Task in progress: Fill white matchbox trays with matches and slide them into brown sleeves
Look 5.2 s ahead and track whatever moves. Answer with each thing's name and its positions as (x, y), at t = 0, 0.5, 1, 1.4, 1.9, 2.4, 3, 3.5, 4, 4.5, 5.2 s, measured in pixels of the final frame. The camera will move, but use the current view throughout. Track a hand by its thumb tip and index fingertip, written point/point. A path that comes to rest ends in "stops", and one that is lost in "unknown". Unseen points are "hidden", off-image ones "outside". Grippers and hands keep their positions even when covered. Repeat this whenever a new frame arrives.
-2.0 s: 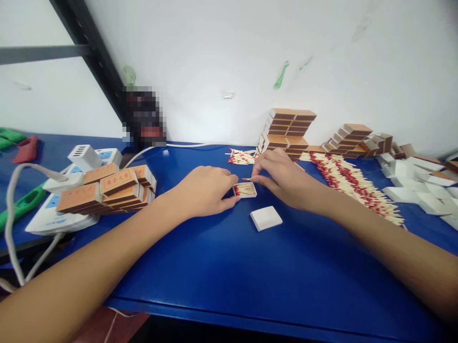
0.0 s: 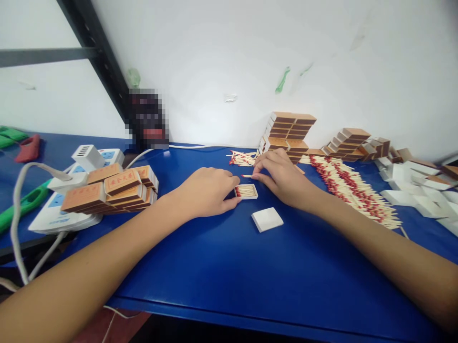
brown matchbox sleeve: (300, 171) (300, 171) (300, 171) (300, 171) (300, 171) (300, 171) (300, 171) (300, 171) (307, 174) (315, 186) (297, 180)
red-tipped match: (248, 176) (246, 186) hidden hidden hidden hidden hidden hidden hidden hidden hidden
red-tipped match: hidden hidden hidden (246, 170) (247, 177) (248, 185) (249, 187) hidden hidden hidden hidden
left hand: (239, 197)/(233, 192) (238, 197)/(229, 193) (238, 197)/(230, 191) (240, 195)/(232, 191) (242, 196)/(236, 195) (243, 196)/(231, 191) (242, 198)/(230, 192) (241, 198)/(232, 192) (246, 200)/(240, 187) (244, 197)/(241, 188) (244, 193)/(242, 184)
right hand: (254, 175)/(256, 179) (250, 187)/(254, 191) (252, 171)/(241, 165) (252, 172)/(245, 172) (252, 175)/(254, 178) (254, 181)/(257, 186) (255, 184)/(260, 187) (286, 167)/(288, 169) (289, 187)/(287, 178) (294, 198)/(292, 187) (270, 195)/(263, 183)

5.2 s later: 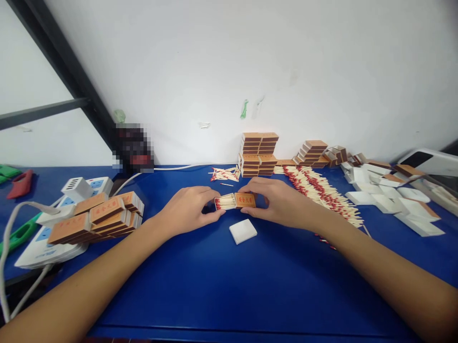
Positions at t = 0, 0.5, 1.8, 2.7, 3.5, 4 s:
white tray full of matches: (226, 202) (225, 203) (228, 193) (230, 195) (229, 216) (243, 202)
brown matchbox sleeve: (245, 200) (243, 200) (245, 191) (242, 194) (232, 211) (246, 200)
left hand: (222, 210)/(221, 202) (221, 211)/(227, 196) (234, 204)/(229, 182) (238, 201)/(239, 182) (242, 223)/(250, 196) (236, 199)/(240, 199)
right hand: (244, 210)/(238, 199) (243, 209)/(235, 196) (245, 180)/(235, 175) (241, 186)/(232, 185) (233, 198)/(218, 203) (238, 214)/(236, 199)

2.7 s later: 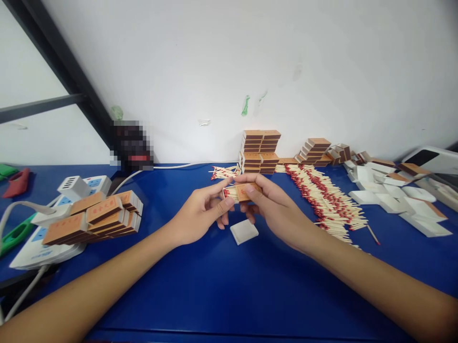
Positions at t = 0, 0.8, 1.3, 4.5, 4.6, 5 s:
white tray full of matches: (230, 193) (230, 215) (244, 200) hidden hidden hidden
brown matchbox sleeve: (244, 192) (237, 213) (251, 200) hidden hidden hidden
left hand: (239, 199)/(240, 179) (243, 223)/(251, 195) (237, 198)/(241, 198) unknown
right hand: (242, 184)/(233, 183) (234, 196)/(219, 202) (239, 213)/(237, 198) (258, 184)/(256, 187) (258, 184)/(255, 188) (255, 190)/(253, 194)

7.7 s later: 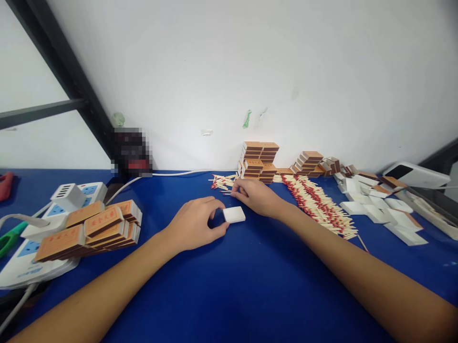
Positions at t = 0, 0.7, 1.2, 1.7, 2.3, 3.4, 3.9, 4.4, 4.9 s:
white matchbox tray: (234, 214) (230, 212) (226, 207) (233, 211) (239, 216) (227, 206) stops
red-tipped match: (227, 193) (225, 194) (230, 195) (233, 209) (239, 218) (228, 209) stops
red-tipped match: hidden hidden hidden hidden hidden (231, 195) (232, 195) (232, 196) (228, 204)
left hand: (226, 225)/(226, 217) (222, 220)/(221, 212) (218, 217)/(218, 208) (223, 220)/(224, 212) (230, 226)/(231, 216) (219, 217)/(222, 208) (219, 217)/(221, 208) (220, 218)/(222, 209) (217, 215)/(220, 206)

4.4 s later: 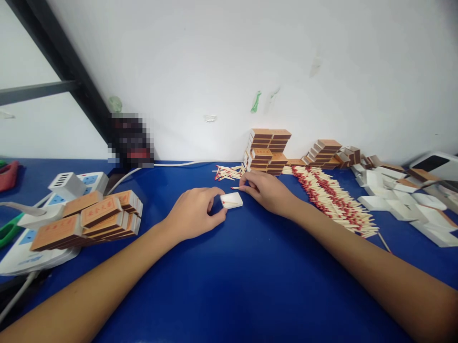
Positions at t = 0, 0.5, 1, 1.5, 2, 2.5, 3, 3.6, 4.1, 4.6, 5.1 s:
white matchbox tray: (232, 200) (229, 198) (228, 198) (228, 198) (227, 201) (233, 201) (233, 202) (237, 209) (241, 214) (247, 222) (239, 210)
small pile of matches: (228, 172) (228, 172) (228, 172) (228, 172) (228, 172) (221, 174) (222, 173) (220, 182) (226, 183) (233, 183) (233, 183)
red-tipped match: (237, 188) (232, 195) (229, 201) (228, 201) hidden hidden hidden hidden hidden hidden hidden
left hand: (223, 210)/(226, 200) (220, 207)/(223, 197) (221, 207)/(225, 198) (222, 208)/(225, 197) (223, 209)/(225, 198) (224, 210)/(226, 202) (224, 211)/(226, 204) (227, 217)/(225, 210) (231, 222)/(230, 214) (237, 231)/(238, 218) (229, 218)/(230, 208)
right hand: (242, 187)/(242, 188) (238, 191)/(240, 195) (235, 197)/(237, 201) (233, 196)/(236, 200) (230, 199)/(230, 206) (236, 184)/(223, 180) (221, 178)/(215, 164) (220, 186)/(218, 183) (226, 185)/(231, 188) (258, 183)/(254, 182) (264, 188)/(246, 183)

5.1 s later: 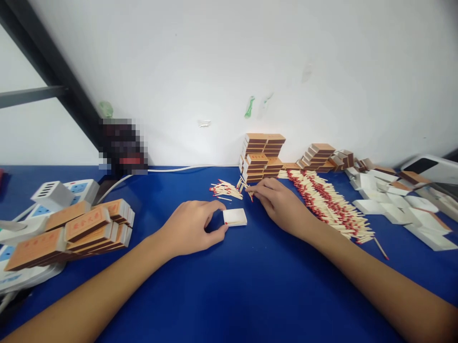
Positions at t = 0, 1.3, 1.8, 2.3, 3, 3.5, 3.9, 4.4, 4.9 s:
white matchbox tray: (235, 217) (234, 213) (234, 212) (236, 211) (238, 217) (239, 217) (240, 219) (242, 222) (243, 224)
red-tipped match: hidden (250, 199) (250, 207) (250, 210) hidden hidden hidden hidden hidden
red-tipped match: hidden hidden hidden hidden (251, 205) (245, 206) (240, 217) (241, 218) hidden
left hand: (224, 226)/(225, 215) (223, 224)/(225, 213) (221, 221)/(226, 208) (223, 220)/(226, 207) (225, 227)/(228, 214) (226, 227)/(229, 214) (228, 229)/(231, 217) (229, 232)/(232, 219) (231, 233)/(233, 220)
right hand: (259, 194)/(241, 189) (255, 199)/(251, 203) (258, 205)/(256, 209) (256, 209)/(255, 212) (259, 203)/(262, 209) (255, 206)/(256, 209) (248, 215)/(250, 218) (249, 217)/(250, 220) (261, 200)/(248, 197)

